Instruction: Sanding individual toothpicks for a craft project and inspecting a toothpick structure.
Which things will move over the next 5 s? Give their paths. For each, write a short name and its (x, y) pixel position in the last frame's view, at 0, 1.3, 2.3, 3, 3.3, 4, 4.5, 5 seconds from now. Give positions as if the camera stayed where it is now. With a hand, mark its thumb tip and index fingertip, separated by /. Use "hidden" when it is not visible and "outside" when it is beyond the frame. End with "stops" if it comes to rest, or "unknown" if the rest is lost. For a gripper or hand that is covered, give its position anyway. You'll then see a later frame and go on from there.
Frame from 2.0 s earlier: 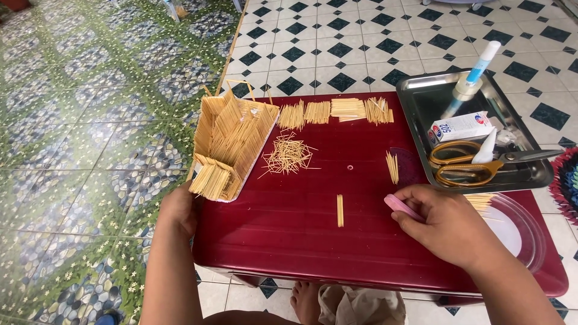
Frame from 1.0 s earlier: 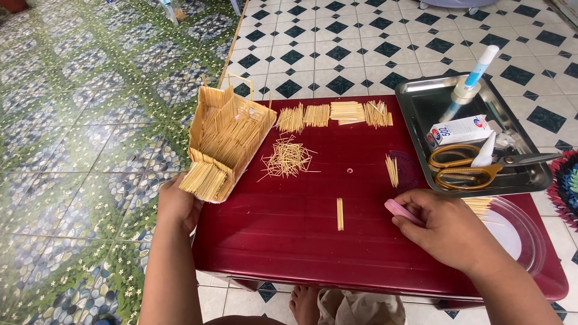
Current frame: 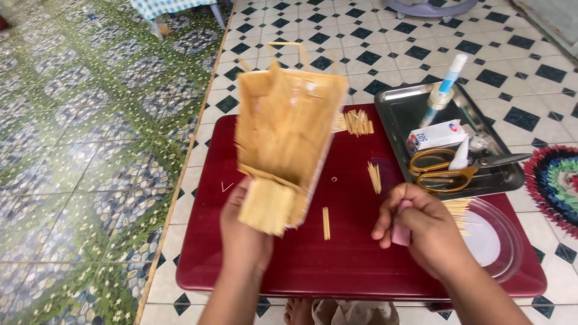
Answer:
toothpick structure with white paper base: (287, 144) (341, 179) (284, 164) (326, 175) (338, 179) (349, 178) (349, 170) (329, 163)
pink sanding block: (401, 226) hidden (382, 263) (420, 236) (437, 224) (439, 217) (437, 214) (381, 279)
left hand: (258, 188)/(264, 177) (314, 224)/(302, 187) (263, 219)/(273, 179) (198, 197)/(261, 166) (236, 195)/(280, 177) (249, 212)/(287, 184) (277, 229)/(300, 184) (287, 242)/(297, 195)
right hand: (402, 217)/(391, 207) (396, 197)/(380, 188) (365, 238)/(343, 228) (436, 192)/(417, 194) (451, 179)/(424, 188) (465, 181)/(435, 169) (477, 169)/(431, 167) (357, 278)/(324, 241)

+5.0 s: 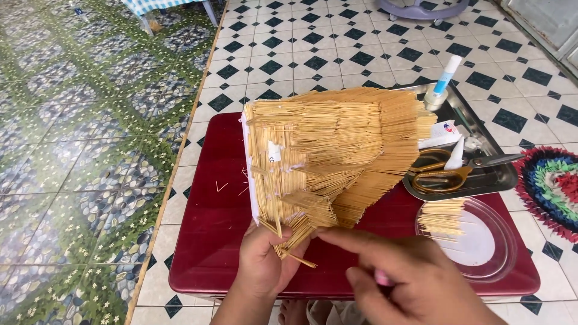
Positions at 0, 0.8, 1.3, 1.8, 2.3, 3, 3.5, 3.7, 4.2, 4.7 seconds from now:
toothpick structure with white paper base: (330, 158) (337, 163) (337, 163) (337, 163) (338, 163) (338, 163) (338, 169) (355, 162) (393, 187) (375, 172)
pink sanding block: (383, 277) (382, 282) (384, 284) (390, 284) (383, 284) (424, 235) (444, 212) hidden hidden hidden
left hand: (286, 238)/(297, 191) (295, 246)/(304, 195) (294, 243)/(303, 199) (294, 246)/(302, 198) (294, 247)/(303, 202) (275, 230)/(295, 180) (292, 246)/(315, 176) (313, 248)/(357, 195) (330, 266)/(386, 215) (319, 250)/(350, 194)
right hand: (358, 276)/(324, 238) (356, 284)/(326, 223) (355, 283)/(328, 222) (358, 278)/(330, 237) (352, 279)/(328, 233) (495, 178)/(480, 159) (451, 180)/(424, 163) (456, 180)/(438, 186) (497, 157)/(444, 154) (504, 155)/(467, 144)

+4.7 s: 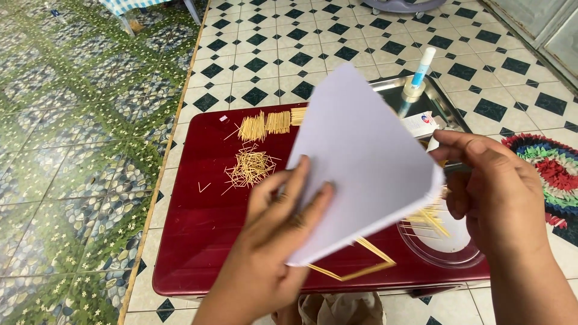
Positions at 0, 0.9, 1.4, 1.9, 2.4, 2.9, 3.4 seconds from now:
toothpick structure with white paper base: (357, 167) (318, 154) (311, 160) (309, 172) (314, 178) (316, 179) (314, 182)
left hand: (303, 246)/(329, 189) (280, 233)/(319, 182) (295, 224)/(315, 188) (305, 230)/(316, 196) (304, 231)/(318, 200) (296, 239)/(322, 205) (145, 204)/(178, 168)
right hand: (479, 144)/(444, 135) (426, 175)/(409, 191) (387, 183)/(394, 211) (378, 195)/(384, 219) (375, 198)/(382, 221) (374, 203)/(388, 229) (454, 157)/(431, 161)

